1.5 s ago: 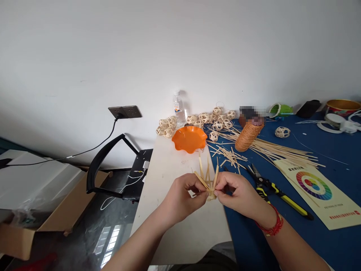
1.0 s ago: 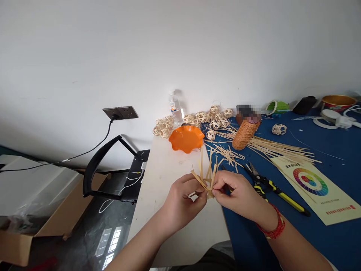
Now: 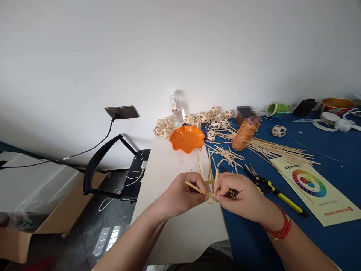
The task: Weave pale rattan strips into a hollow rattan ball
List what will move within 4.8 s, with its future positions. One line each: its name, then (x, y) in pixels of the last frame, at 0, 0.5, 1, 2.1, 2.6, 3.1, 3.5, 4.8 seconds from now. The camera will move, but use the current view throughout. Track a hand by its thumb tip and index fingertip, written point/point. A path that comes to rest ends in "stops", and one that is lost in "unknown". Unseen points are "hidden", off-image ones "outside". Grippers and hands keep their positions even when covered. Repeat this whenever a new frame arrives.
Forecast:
partly woven pale rattan ball: (211, 192) (211, 186) (214, 182) (215, 172) (219, 177) stops
left hand: (215, 202)/(205, 198) (210, 195)/(209, 194) (217, 187)/(211, 185) (202, 182)/(200, 186) (198, 187)/(201, 192) (204, 187)/(199, 193) (205, 187)/(204, 186) (203, 185)/(207, 185)
right hand: (219, 196)/(230, 203) (216, 189)/(222, 195) (216, 185)/(227, 188) (222, 195)/(224, 198) (225, 202)/(221, 203) (223, 202)/(217, 204) (224, 205)/(218, 208) (226, 220)/(225, 223)

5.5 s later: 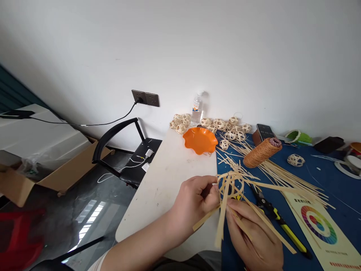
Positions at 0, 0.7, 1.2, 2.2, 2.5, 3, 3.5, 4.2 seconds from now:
partly woven pale rattan ball: (231, 187) (228, 189) (228, 187) (216, 176) (216, 177) (215, 181) (215, 184) (214, 185)
left hand: (220, 188)/(225, 189) (220, 186)/(224, 183) (216, 188)/(222, 176) (218, 182)/(218, 172) (214, 176)/(203, 170) (205, 180)/(209, 177) (206, 183)/(207, 184) (208, 187)/(214, 188)
right hand: (229, 213)/(225, 213) (230, 217)/(223, 217) (229, 219)/(225, 223) (223, 192)/(226, 196) (224, 185)/(229, 190) (226, 184)/(232, 189) (227, 186)/(233, 194) (220, 188)/(227, 194)

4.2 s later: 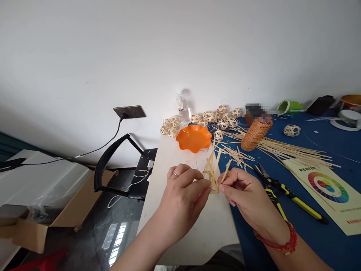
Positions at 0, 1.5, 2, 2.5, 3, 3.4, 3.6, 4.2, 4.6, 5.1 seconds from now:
partly woven pale rattan ball: (213, 182) (213, 186) (214, 185) (218, 188) (219, 186) (213, 179) (213, 179) (216, 179) (215, 179) (216, 191)
left hand: (206, 187)/(213, 186) (212, 187)/(210, 198) (214, 184)/(208, 193) (218, 189)/(214, 196) (212, 184)/(208, 189) (203, 179)/(198, 182) (202, 178)/(197, 183) (211, 183)/(209, 191) (214, 185)/(213, 193) (218, 187)/(212, 193)
right hand: (218, 184)/(228, 188) (218, 187)/(225, 193) (234, 187)/(232, 188) (230, 191)/(222, 190) (234, 192)/(229, 189) (239, 190)/(235, 185) (238, 190)/(235, 186) (230, 192)/(225, 187) (223, 189)/(219, 185) (218, 185)/(218, 194)

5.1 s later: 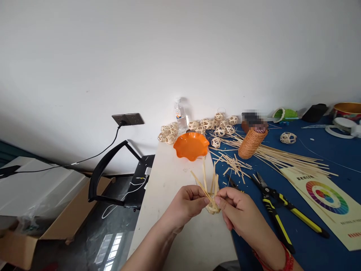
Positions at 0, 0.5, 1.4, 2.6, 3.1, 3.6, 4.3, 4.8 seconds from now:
left hand: (214, 199)/(209, 205) (208, 199)/(205, 206) (215, 199)/(213, 208) (208, 204)/(211, 197) (203, 203)/(208, 203) (205, 201)/(210, 200) (208, 196)/(208, 194) (211, 198)/(210, 197)
right hand: (214, 197)/(215, 205) (213, 196)/(215, 205) (217, 198)/(218, 207) (230, 195)/(229, 207) (229, 199)/(229, 216) (228, 193)/(226, 205) (218, 193)/(217, 204) (215, 198)/(213, 207)

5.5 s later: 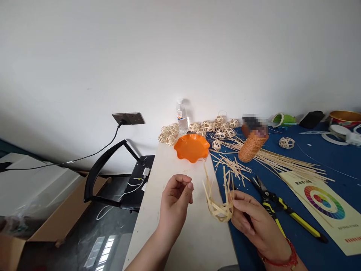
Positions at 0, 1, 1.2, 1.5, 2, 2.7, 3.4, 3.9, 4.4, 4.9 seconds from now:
partly woven pale rattan ball: (221, 209) (223, 216) (221, 218) (218, 220) (223, 215) (219, 205) (215, 209) (212, 209) (218, 211) (223, 226)
left hand: (193, 182)/(190, 183) (207, 195)/(209, 195) (215, 206)/(210, 194) (217, 211)/(208, 198) (211, 215)/(204, 206) (203, 200)/(203, 193) (201, 202)/(203, 204) (199, 204)/(201, 212) (207, 202)/(207, 205) (215, 220)/(206, 211)
right hand: (230, 198)/(231, 207) (226, 201)/(231, 211) (224, 203)/(229, 213) (223, 203)/(228, 214) (236, 213)/(245, 233) (232, 220)/(231, 230) (228, 226)/(227, 234) (224, 227)/(224, 235) (231, 218)/(239, 236) (237, 221)/(239, 233)

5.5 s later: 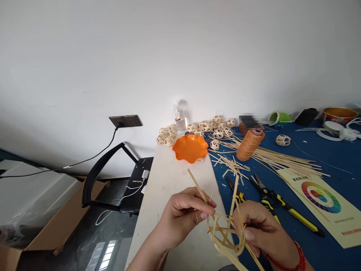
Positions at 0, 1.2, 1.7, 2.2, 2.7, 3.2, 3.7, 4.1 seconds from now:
partly woven pale rattan ball: (226, 234) (223, 231) (230, 231) (226, 220) (218, 208) (219, 205) (217, 198) (208, 186)
left hand: (212, 214)/(216, 213) (216, 219)/(203, 214) (211, 218)/(218, 218) (217, 213)/(214, 211) (205, 198)/(201, 198) (207, 198)/(202, 200) (204, 194)/(200, 196) (197, 185)/(193, 185)
right hand: (243, 230)/(243, 240) (237, 222)/(240, 234) (242, 205)/(244, 218) (224, 194)/(224, 205) (223, 187)/(220, 193) (223, 183)/(218, 185) (220, 178)/(214, 183) (217, 194)/(224, 178)

